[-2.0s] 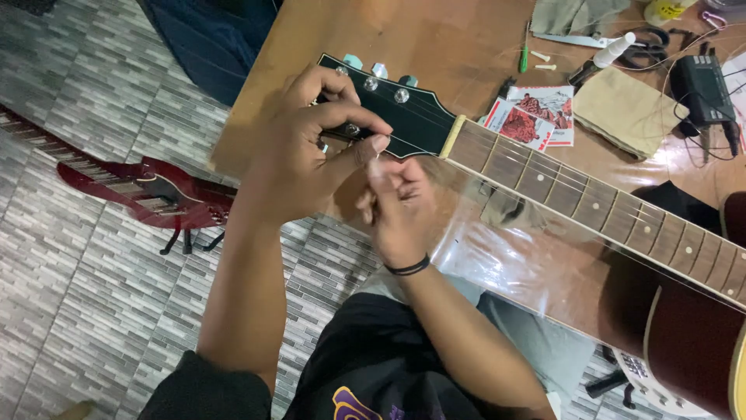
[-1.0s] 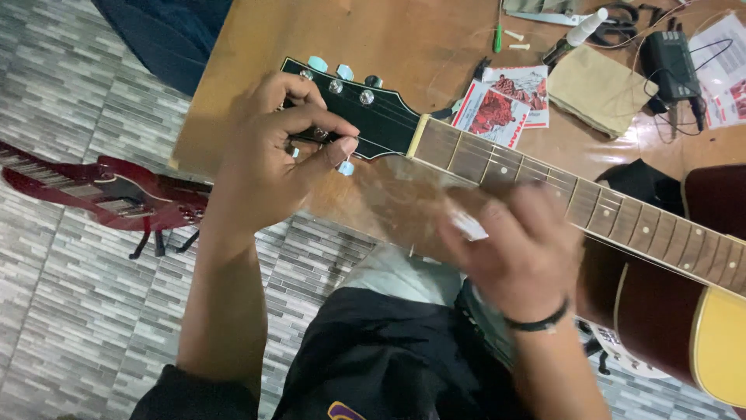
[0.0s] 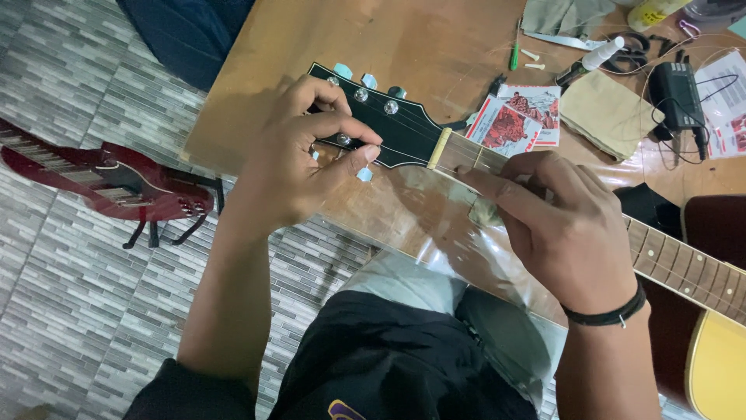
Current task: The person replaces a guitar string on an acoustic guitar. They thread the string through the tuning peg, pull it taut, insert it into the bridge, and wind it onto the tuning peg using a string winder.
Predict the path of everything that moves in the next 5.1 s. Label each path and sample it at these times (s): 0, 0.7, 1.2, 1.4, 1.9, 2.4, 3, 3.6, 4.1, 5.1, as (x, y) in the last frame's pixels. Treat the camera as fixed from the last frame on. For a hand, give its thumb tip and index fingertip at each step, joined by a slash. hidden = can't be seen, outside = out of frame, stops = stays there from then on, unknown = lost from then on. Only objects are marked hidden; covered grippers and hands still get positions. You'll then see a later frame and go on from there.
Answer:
chrome tuning peg key: (364, 175) (364, 175) (373, 172) (375, 169) (376, 170) (373, 166) (375, 170) (380, 172) (386, 170) (384, 176)
left hand: (374, 149)/(375, 149) (378, 148)/(377, 146) (386, 145)/(388, 141) (389, 144)/(390, 139) (390, 142)/(389, 136) (389, 142)/(387, 138) (392, 145)/(390, 136) (399, 149)/(398, 142) (401, 144)/(403, 138) (392, 151)/(401, 142)
right hand: (502, 184)/(470, 173) (381, 184)/(353, 189) (381, 172)/(363, 189) (375, 171)/(359, 177) (383, 177)/(365, 195) (365, 167)/(370, 173) (378, 169)/(368, 187) (376, 174)/(380, 187) (386, 169)/(382, 179) (391, 178)/(358, 191)

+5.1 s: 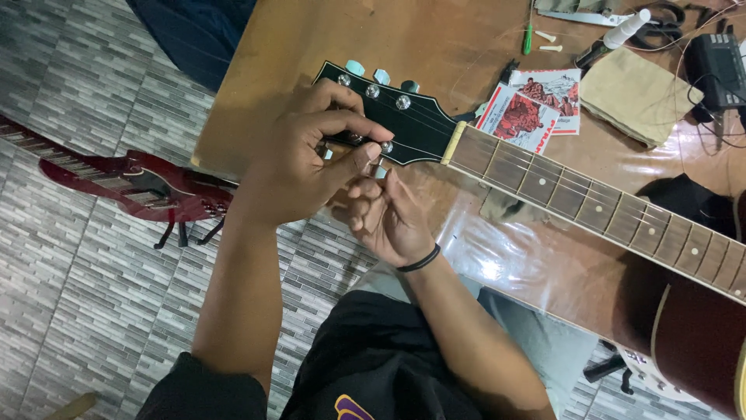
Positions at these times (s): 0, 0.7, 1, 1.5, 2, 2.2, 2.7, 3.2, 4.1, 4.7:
right hand: (390, 174)/(355, 189) (389, 176)/(362, 192) (378, 172)/(371, 176) (385, 172)/(367, 183) (377, 178)/(358, 160) (386, 175)/(362, 176) (381, 175)/(374, 185) (379, 167)/(378, 192) (374, 174)/(377, 191) (375, 170)/(384, 187)

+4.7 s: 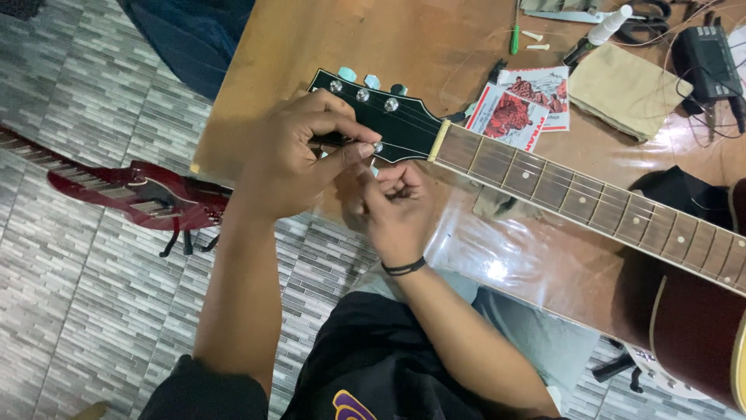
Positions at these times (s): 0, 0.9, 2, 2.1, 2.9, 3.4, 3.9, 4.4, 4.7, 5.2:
right hand: (365, 171)/(374, 187) (381, 172)/(361, 172) (383, 165)/(367, 171) (383, 167)/(367, 170) (382, 167)/(362, 167) (365, 159)/(378, 176) (383, 165)/(359, 167) (366, 167)/(380, 178) (381, 170)/(358, 193) (371, 164)/(369, 180)

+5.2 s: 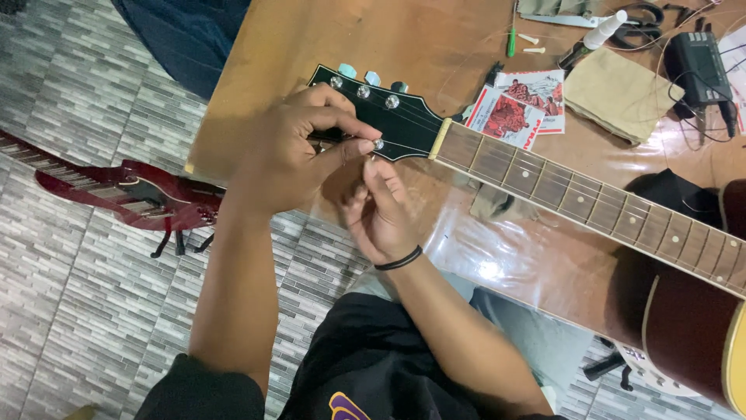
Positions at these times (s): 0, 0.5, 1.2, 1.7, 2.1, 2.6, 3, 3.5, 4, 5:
right hand: (369, 166)/(367, 181) (378, 172)/(350, 186) (372, 178)/(369, 197) (373, 172)/(360, 169) (366, 194)/(368, 203) (496, 186)/(494, 186) (499, 190)/(504, 211) (393, 192)/(369, 200) (384, 179)/(355, 182) (383, 183)/(365, 191)

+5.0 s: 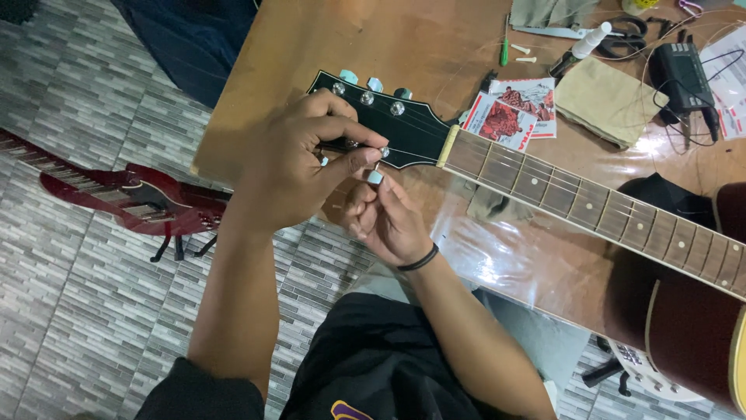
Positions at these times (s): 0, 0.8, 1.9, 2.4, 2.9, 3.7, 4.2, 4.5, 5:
chrome tuning peg key: (375, 177) (378, 176) (375, 176) (379, 179) (377, 176) (381, 178) (390, 166) stops
left hand: (375, 152)/(382, 143) (378, 151)/(395, 144) (374, 156)/(393, 162) (378, 156)/(391, 151) (382, 152)/(394, 150) (378, 152)/(403, 151) (378, 151)/(401, 150) (389, 151)/(400, 140) (388, 159)/(387, 149)
right hand: (381, 183)/(363, 191) (368, 175)/(371, 185) (379, 178)/(365, 204) (371, 183)/(369, 211) (379, 177)/(367, 196) (384, 181)/(366, 181) (385, 222)/(381, 204) (554, 239)/(575, 205) (559, 255)/(578, 220)

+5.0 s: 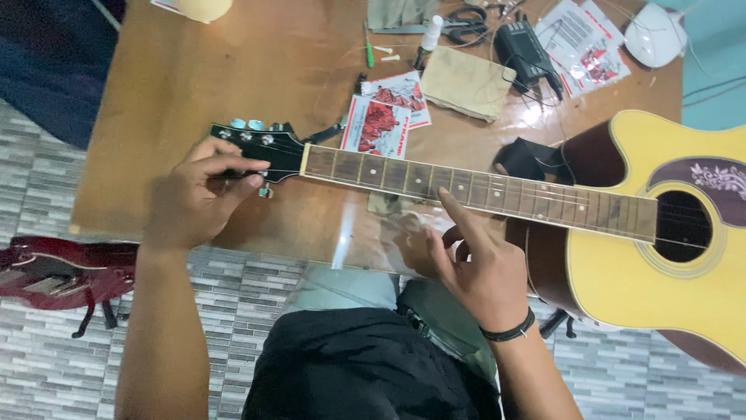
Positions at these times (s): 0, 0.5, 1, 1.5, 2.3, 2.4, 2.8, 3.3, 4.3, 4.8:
loose thin guitar string: (420, 44) (420, 44) (420, 44) (420, 44) (431, 47) (432, 48) (434, 40) outside outside (548, 134)
left hand: (262, 177)/(261, 167) (262, 180)/(260, 160) (418, 208)/(432, 168) (426, 207)/(435, 182) (346, 83)/(341, 51) (344, 87)/(337, 61) (338, 58)/(341, 59) outside outside/(9, 16) (468, 185)/(464, 166)
right hand: (436, 231)/(441, 196) (505, 233)/(508, 164) (470, 218)/(473, 171) (498, 116)/(509, 119) (532, 82)/(528, 78) (537, 79)/(536, 74) (538, 64)/(543, 58) outside outside (631, 170)/(638, 172)

